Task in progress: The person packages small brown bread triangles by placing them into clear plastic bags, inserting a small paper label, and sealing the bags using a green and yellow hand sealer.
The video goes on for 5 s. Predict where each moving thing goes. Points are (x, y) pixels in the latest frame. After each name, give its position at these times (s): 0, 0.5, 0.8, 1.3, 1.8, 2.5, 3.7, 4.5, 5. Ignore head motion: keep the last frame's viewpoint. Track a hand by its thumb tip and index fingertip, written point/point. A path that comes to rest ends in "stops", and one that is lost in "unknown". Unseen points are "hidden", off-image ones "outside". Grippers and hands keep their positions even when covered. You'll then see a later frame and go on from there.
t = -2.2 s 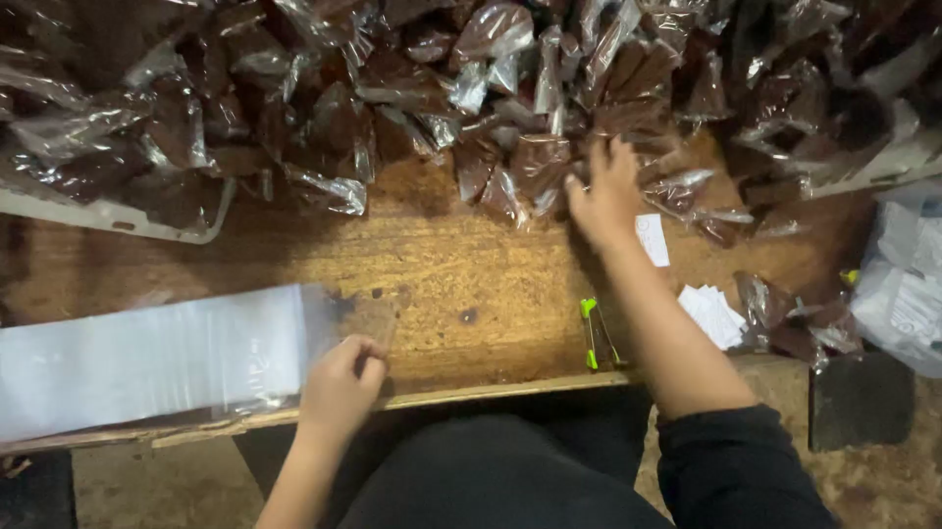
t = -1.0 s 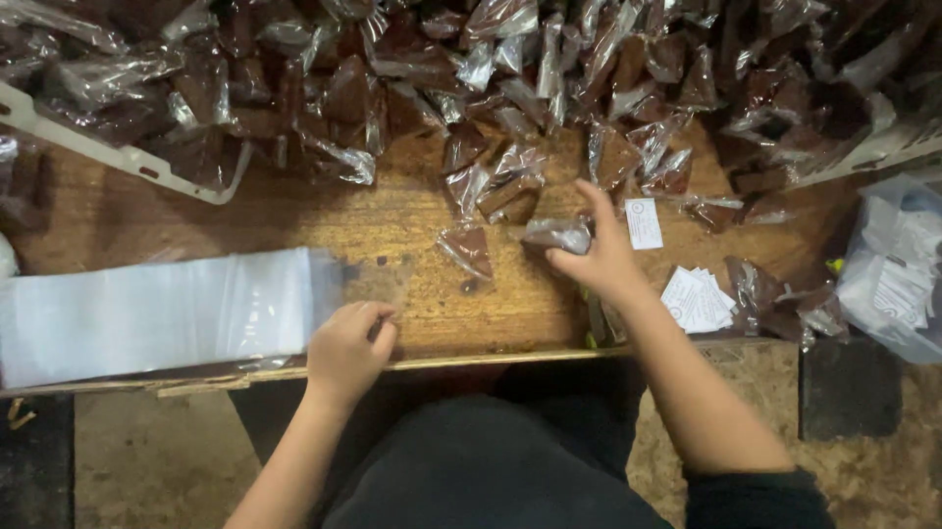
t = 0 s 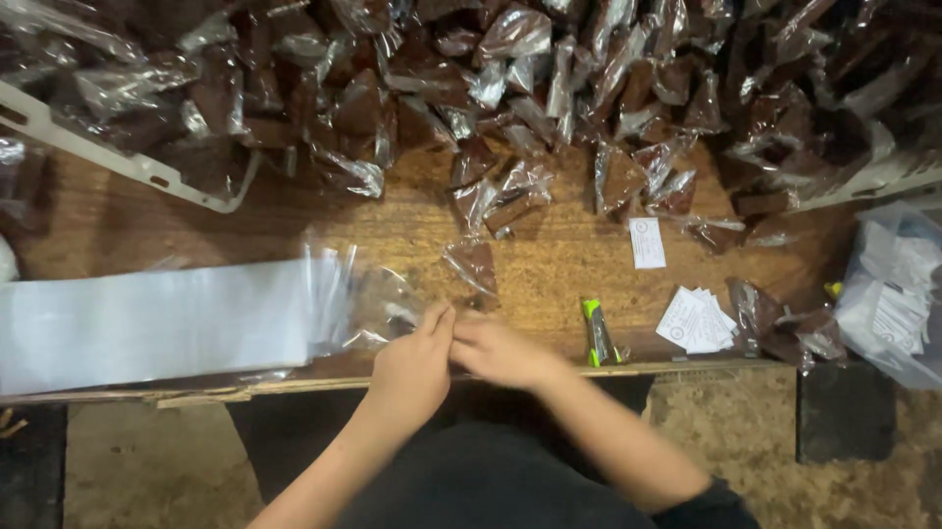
clear plastic bag: (368, 306) (368, 308) (375, 300) (369, 305) (388, 300) (370, 292) (396, 292) (385, 289) (382, 289)
wrapped brown bread triangle: (471, 264) (465, 275) (454, 288) (451, 305) (424, 301) hidden hidden hidden hidden
wrapped brown bread triangle: (514, 210) (492, 245) (472, 287) hidden hidden hidden hidden hidden hidden
wrapped brown bread triangle: (471, 204) (471, 204) (471, 204) (471, 204) (471, 204) (471, 204) (465, 317) hidden hidden
wrapped brown bread triangle: (524, 178) (524, 178) (524, 178) (524, 178) (524, 178) (514, 177) (475, 328) hidden hidden
wrapped brown bread triangle: (617, 176) (617, 176) (617, 176) (617, 176) (617, 176) (617, 176) (617, 176) (528, 225) (522, 241)
wrapped brown bread triangle: (471, 162) (471, 162) (471, 162) (471, 162) (471, 162) (471, 162) (471, 162) (471, 162) (452, 148)
left hand: (433, 360)/(447, 313) (431, 347)/(444, 311) (431, 345)/(441, 313) (418, 355)/(426, 323) (452, 351)/(472, 299) (434, 320)/(424, 270) (444, 342)/(452, 288) (459, 336)/(462, 290) (457, 342)/(463, 292)
right hand: (432, 343)/(437, 350) (471, 273)/(475, 235) (466, 309)/(470, 288) (458, 321)/(450, 278) (466, 326)/(462, 264) (526, 198)/(528, 155) (462, 297)/(457, 302) (524, 217)/(534, 205) (463, 174)/(467, 153)

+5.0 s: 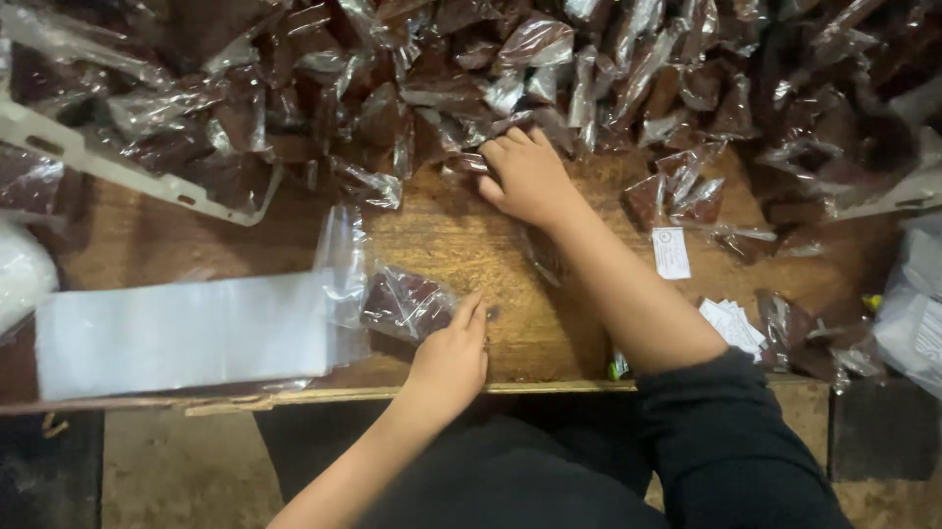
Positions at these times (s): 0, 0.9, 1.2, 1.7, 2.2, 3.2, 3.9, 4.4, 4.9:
clear plastic bag: (400, 301) (428, 307) (422, 297) (422, 270) (424, 270) (412, 274) (412, 281) (435, 278) (451, 297)
small white paper label: (671, 253) (671, 253) (671, 253) (671, 253) (671, 253) hidden (659, 259) (611, 315) (591, 324)
wrapped brown bread triangle: (542, 254) (512, 315) hidden hidden hidden hidden hidden hidden hidden
wrapped brown bread triangle: (471, 165) (509, 325) hidden hidden hidden hidden hidden hidden hidden
wrapped brown bread triangle: (645, 200) (645, 200) (645, 200) (646, 196) (601, 214) (588, 217) stops
wrapped brown bread triangle: hidden (689, 178) (689, 178) (669, 188) (653, 196) (576, 258) stops
left hand: (475, 355)/(481, 305) (488, 362)/(499, 306) (484, 352)/(497, 294) (510, 361)/(531, 322) (513, 359)/(533, 326) (511, 360)/(529, 327) (507, 362)/(527, 327) (540, 334)/(560, 306) (510, 334)/(506, 285)
right hand: (482, 184)/(486, 162) (503, 322)/(514, 277) (487, 376)/(485, 333) (679, 212)/(664, 181) (653, 215)/(640, 173) (648, 232)/(643, 200) (674, 249)/(676, 238) (636, 314)/(631, 305) (626, 321)/(622, 335)

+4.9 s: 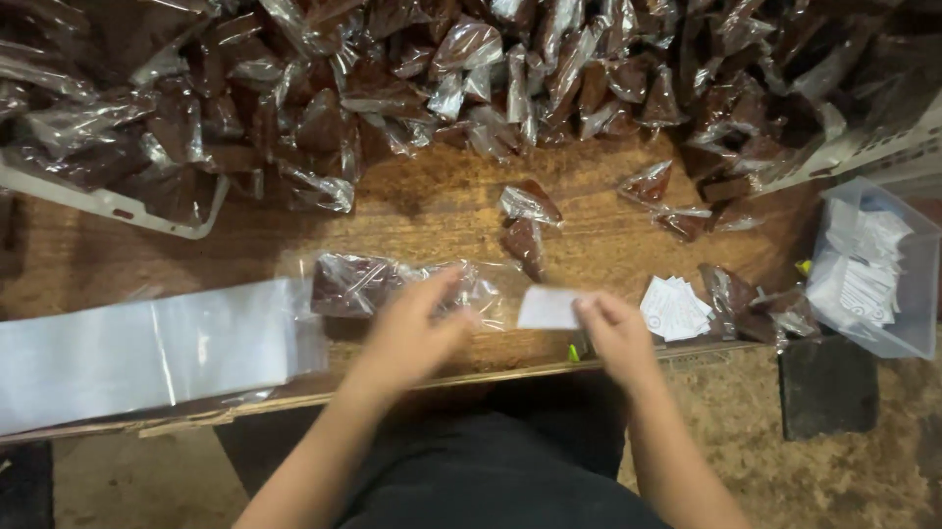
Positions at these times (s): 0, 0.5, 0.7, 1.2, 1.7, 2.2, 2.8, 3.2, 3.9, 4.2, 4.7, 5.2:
small white paper label: (551, 309) (500, 337) (499, 344) (504, 351) (505, 351) (502, 351) (498, 351) (505, 350) (505, 348) (505, 350) (499, 351) (524, 326)
left hand: (468, 320)/(461, 275) (504, 342)/(502, 310) (497, 333)/(498, 324) (491, 337)/(500, 328) (495, 334)/(501, 327) (492, 332)/(499, 327) (495, 333)/(496, 328) (496, 340)/(500, 330) (484, 329)/(499, 325) (488, 334)/(496, 321) (479, 333)/(486, 315) (493, 354)/(490, 311)
right hand: (582, 301)/(579, 316) (534, 345)/(531, 345) (535, 345)/(531, 346) (528, 346)/(533, 333) (528, 347)/(529, 342) (525, 349)/(525, 344) (520, 347)/(519, 339) (528, 338)/(535, 306) (534, 349)/(534, 349) (533, 348)/(533, 345) (522, 351)/(525, 344) (550, 312)/(558, 294)

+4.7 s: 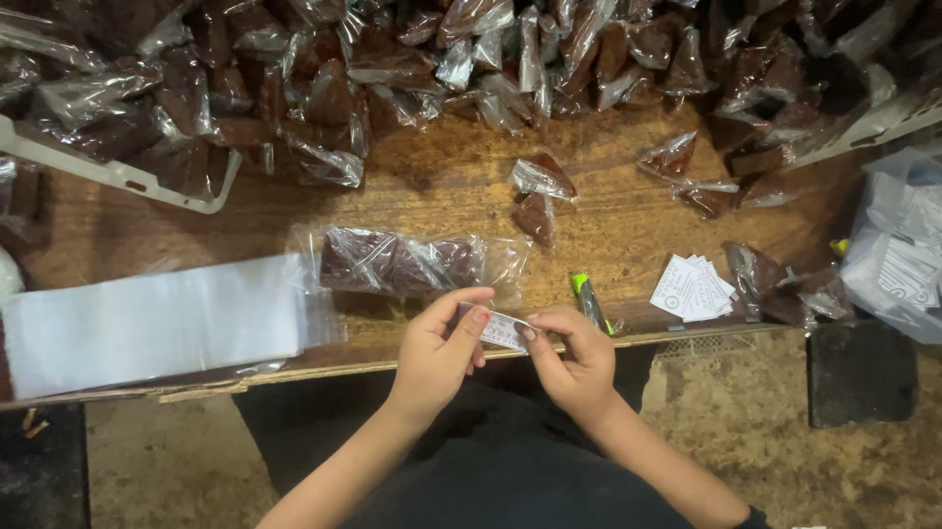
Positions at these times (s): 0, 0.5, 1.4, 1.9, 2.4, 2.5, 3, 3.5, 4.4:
small white paper label: (500, 329) (528, 304) (503, 327) (477, 306) (480, 309) (482, 311) (485, 312) (488, 314) (531, 304)
left hand: (482, 312)/(490, 294) (496, 333)/(494, 290) (497, 325)/(505, 319) (464, 298)/(476, 297) (469, 302)/(479, 301) (470, 302)/(480, 301) (474, 304)/(486, 304) (477, 305)/(490, 303) (492, 338)/(507, 339)
right hand: (526, 330)/(530, 323) (557, 291)/(566, 273) (502, 334)/(508, 322) (491, 357)/(487, 349) (494, 356)/(487, 353) (493, 356)/(486, 353) (491, 360)/(486, 358) (490, 368)/(486, 363) (552, 322)/(552, 333)

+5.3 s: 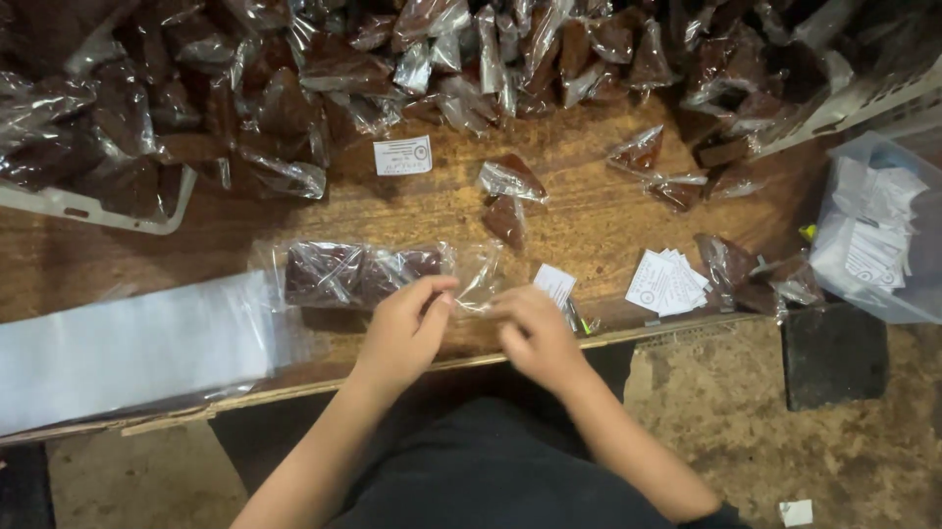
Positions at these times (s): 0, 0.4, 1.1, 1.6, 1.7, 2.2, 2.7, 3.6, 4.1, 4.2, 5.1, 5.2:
clear plastic bag: (375, 276) (380, 276) (366, 277) (350, 279) (351, 282) (351, 290) (351, 290) (358, 291) (359, 288) (360, 287) (397, 253) (414, 253)
small white paper label: (553, 284) (545, 290) (462, 264) (398, 282) (401, 288) (380, 301) (380, 301) (380, 301) (380, 301) (380, 301) (372, 267) hidden
wrapped brown bread triangle: (512, 179) (512, 179) (512, 179) (512, 179) (512, 179) (493, 167) stops
wrapped brown bread triangle: (505, 220) (505, 220) (505, 220) (505, 220) (505, 220) (516, 206) (523, 239) (480, 294) (497, 313) (497, 331) hidden hidden
wrapped brown bread triangle: (287, 173) (287, 173) (287, 173) (287, 173) (287, 173) (284, 187) (431, 302) (477, 275) (497, 308) (494, 327) (435, 270) hidden
left hand: (446, 299)/(460, 284) (305, 259)/(274, 228) (281, 263)/(257, 234) (389, 275)/(387, 249) (402, 276)/(401, 262) (281, 211)/(281, 166) (410, 325)/(419, 250) (451, 273)/(464, 250) (466, 315)/(464, 303) (454, 303)/(457, 286) (499, 360)/(495, 281) (461, 363)/(500, 332)
right hand: (502, 320)/(488, 318) (553, 284)/(553, 271) (485, 267)/(486, 257) (416, 294)/(426, 293) (421, 294)/(426, 292) (504, 209)/(531, 186) (494, 253)/(512, 217) (465, 326)/(466, 245) (498, 315)/(487, 287) (499, 325)/(488, 306) (434, 321)/(435, 285) (453, 305)/(445, 254)

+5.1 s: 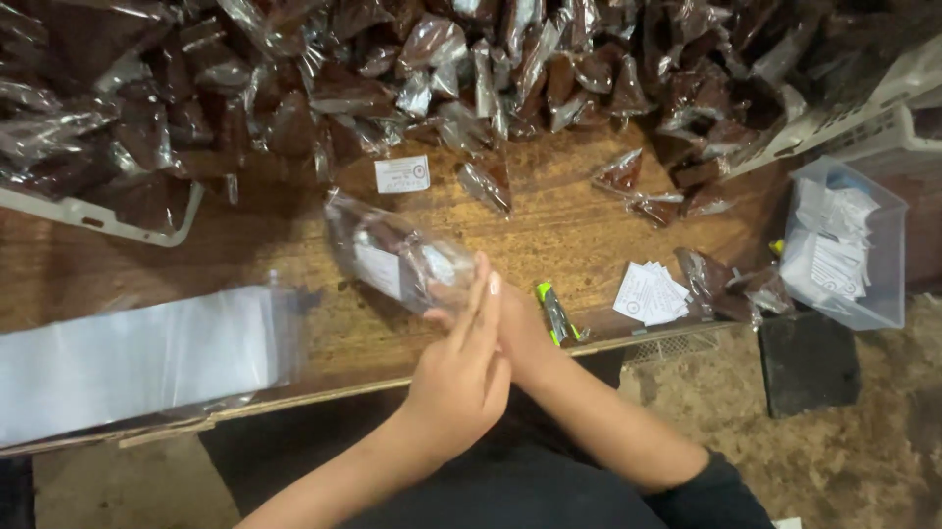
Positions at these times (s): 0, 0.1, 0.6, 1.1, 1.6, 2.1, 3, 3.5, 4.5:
clear plastic bag: (400, 259) (418, 255) (444, 366) (455, 323) (477, 322) (467, 350) (456, 344) (413, 330) (455, 326)
green and yellow hand sealer: (556, 313) (556, 313) (556, 313) (556, 313) (556, 313) (556, 313) (557, 311) (557, 310) (511, 263)
left hand: (499, 354)/(495, 277) (467, 351)/(503, 319) (483, 359)/(484, 352) (474, 345)/(480, 297) (475, 338)/(479, 332) (467, 353)/(474, 330) (465, 331)/(459, 327) (406, 336)/(419, 283) (469, 350)/(427, 254)
right hand: (435, 323)/(436, 289) (455, 304)/(447, 257) (462, 389)/(460, 373) (529, 335)/(527, 325) (691, 219)/(663, 240) (547, 323)/(593, 322) (468, 339)/(459, 327) (538, 297)/(561, 293) (528, 223)/(511, 224)

